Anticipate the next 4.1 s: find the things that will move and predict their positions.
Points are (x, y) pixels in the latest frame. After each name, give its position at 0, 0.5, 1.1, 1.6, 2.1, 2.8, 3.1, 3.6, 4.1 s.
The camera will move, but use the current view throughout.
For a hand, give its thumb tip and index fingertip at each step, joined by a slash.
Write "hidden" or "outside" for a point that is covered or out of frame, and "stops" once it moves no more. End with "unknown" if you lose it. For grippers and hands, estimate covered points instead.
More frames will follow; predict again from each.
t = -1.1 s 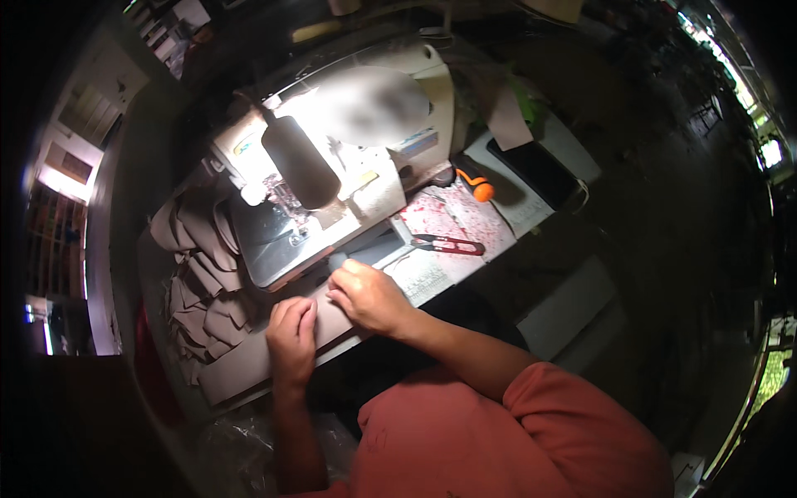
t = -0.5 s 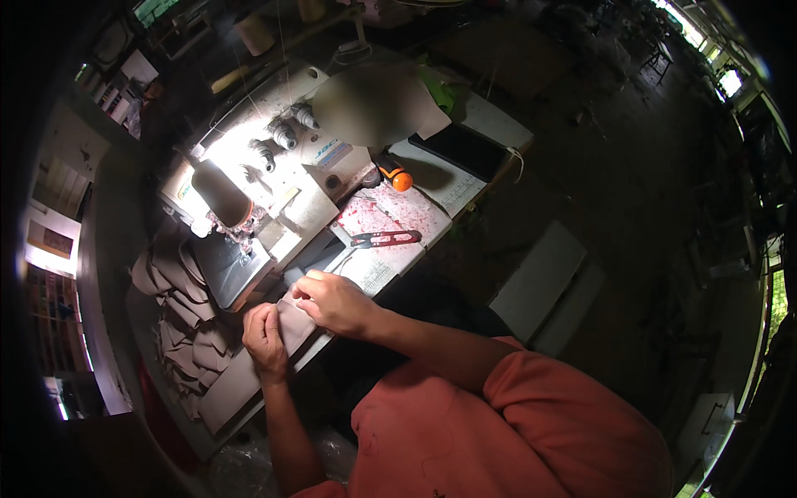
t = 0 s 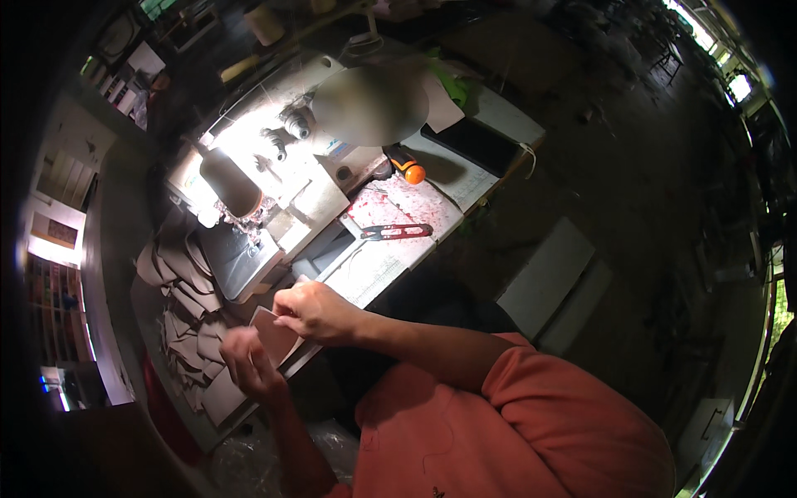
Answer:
beige fabric strip: (265, 341) (245, 370) (291, 356) (278, 328) (276, 275) (247, 257) (213, 220) hidden hidden
left hand: (266, 340)/(267, 333) (186, 422)/(175, 407) (276, 327)/(281, 308) (266, 288)/(263, 291) (257, 269)/(261, 259) (255, 270)/(252, 256) (232, 223)/(227, 207) (278, 320)/(273, 312) (280, 307)/(276, 298)
right hand: (280, 327)/(284, 317) (293, 310)/(298, 318) (297, 339)/(288, 329) (287, 314)/(281, 303) (297, 288)/(291, 259) (288, 273)/(276, 267) (332, 270)/(323, 268) (333, 292)/(327, 286) (325, 287)/(319, 280)

